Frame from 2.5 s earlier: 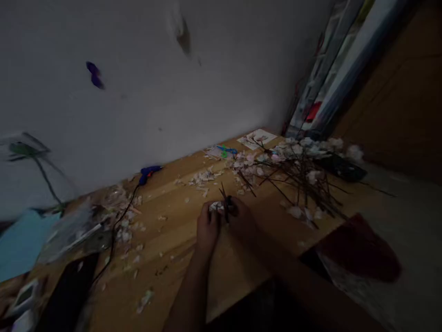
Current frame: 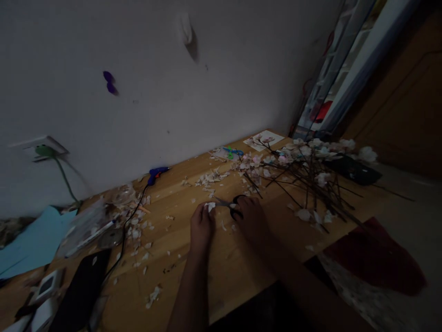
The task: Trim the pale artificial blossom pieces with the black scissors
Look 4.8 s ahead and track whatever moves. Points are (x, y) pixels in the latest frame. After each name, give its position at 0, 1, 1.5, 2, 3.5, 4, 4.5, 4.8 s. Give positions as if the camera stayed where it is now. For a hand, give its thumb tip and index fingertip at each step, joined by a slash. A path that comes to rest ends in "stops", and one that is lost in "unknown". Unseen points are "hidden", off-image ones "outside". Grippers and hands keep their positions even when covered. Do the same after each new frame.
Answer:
pale artificial blossom piece: (210, 206) (212, 209) (207, 209) (205, 207) (212, 211) (217, 212) stops
left hand: (208, 205)/(213, 204) (209, 206)/(210, 208) (204, 206)/(206, 204) (202, 206)/(205, 205) (207, 211)/(200, 193) (210, 209)/(204, 192) stops
right hand: (237, 213)/(234, 205) (244, 210)/(238, 208) (233, 219)/(231, 209) (231, 220)/(230, 211) (234, 219)/(234, 218) (233, 220)/(234, 218) (233, 218)/(234, 217) (235, 217)/(232, 214)

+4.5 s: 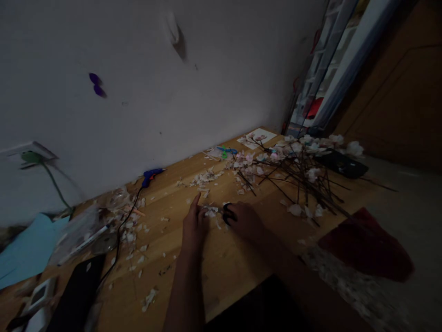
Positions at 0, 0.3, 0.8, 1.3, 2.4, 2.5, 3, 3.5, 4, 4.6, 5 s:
black-handled scissors: (222, 211) (223, 211) (233, 195) (229, 205) (217, 215) (217, 215) (218, 212) stops
pale artificial blossom piece: (210, 212) (210, 211) (206, 208) (219, 211) (198, 204) (199, 205) (202, 205) (201, 203) (203, 204) stops
left hand: (203, 210)/(199, 194) (203, 211)/(200, 194) (203, 206)/(203, 206) (216, 209)/(215, 205) (203, 205)/(202, 204) (204, 206)/(203, 205) (208, 207)/(205, 206) (206, 205)/(204, 206) (208, 206)/(207, 206) stops
right hand: (227, 217)/(228, 216) (229, 216)/(227, 213) (235, 204)/(237, 196) (223, 211)/(225, 210) (218, 221)/(220, 216) (219, 222)/(220, 217) (221, 222)/(221, 218) stops

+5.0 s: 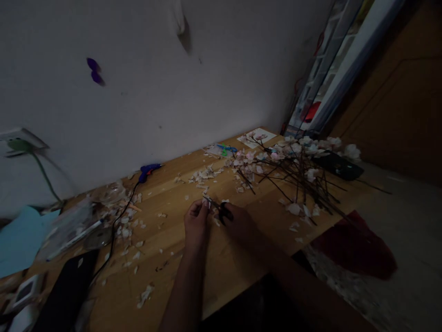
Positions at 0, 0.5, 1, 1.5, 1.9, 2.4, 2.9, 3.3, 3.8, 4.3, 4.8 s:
left hand: (207, 202)/(209, 203) (208, 202)/(209, 202) (208, 203)/(208, 207) (207, 203)/(205, 205) (208, 203)/(207, 207) (208, 202)/(208, 206) (206, 202)/(207, 202) (207, 202)/(206, 205) (206, 202)/(207, 204) (204, 204)/(206, 205) (201, 208)/(204, 207)

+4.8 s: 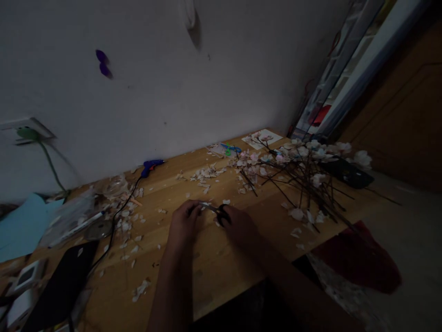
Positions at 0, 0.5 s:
black-handled scissors: (218, 211) (227, 204)
pale artificial blossom piece: (203, 207) (195, 215)
right hand: (222, 219)/(221, 218) (229, 213)/(224, 210)

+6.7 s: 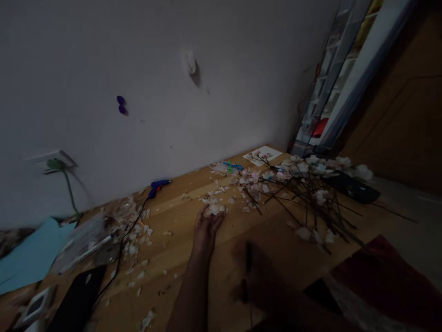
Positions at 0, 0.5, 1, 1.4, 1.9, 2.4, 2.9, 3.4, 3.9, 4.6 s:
black-handled scissors: (248, 263) (225, 216) (226, 217) (224, 218) (227, 217) (226, 218) (231, 210) (229, 213) (227, 210) (224, 217)
pale artificial blossom piece: (214, 209) (215, 215) (215, 219) (213, 221) (214, 221) (214, 220) (222, 213) (217, 218) (210, 209) (206, 212)
left hand: (212, 214)/(207, 205) (215, 214)/(213, 206) (218, 221)/(219, 215) (219, 219)/(221, 218) (223, 222)/(226, 219) (218, 218)/(214, 208) (222, 218)/(219, 209) (221, 216)/(221, 215) (207, 213)/(206, 210) (205, 213)/(205, 211)
right hand: (226, 261)/(222, 248) (229, 220)/(221, 213) (230, 223)/(222, 215) (229, 225)/(222, 215) (232, 220)/(226, 214) (230, 222)/(226, 217) (230, 218)/(227, 211) (228, 218)/(226, 210) (226, 218)/(228, 212) (227, 222)/(227, 220)

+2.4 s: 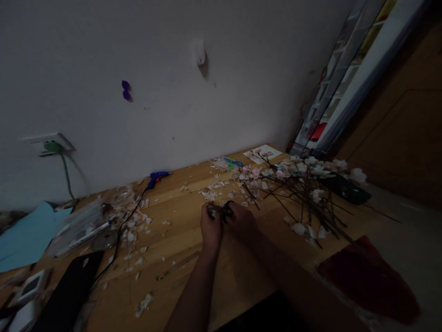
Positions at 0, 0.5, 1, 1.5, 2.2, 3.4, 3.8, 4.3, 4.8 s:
black-handled scissors: (225, 211) (231, 204) (229, 206) (227, 203) (223, 211) (223, 211) (224, 206) (221, 213) (222, 209)
pale artificial blossom piece: (213, 213) (222, 207) (216, 211) (210, 202) (206, 204) stops
left hand: (218, 210)/(214, 202) (222, 211)/(219, 203) (221, 209)/(220, 208) (207, 205)/(206, 203) (205, 205)/(205, 203) (209, 204)/(205, 203) (206, 204)/(203, 202) (208, 206)/(205, 203) (207, 203)/(203, 200)

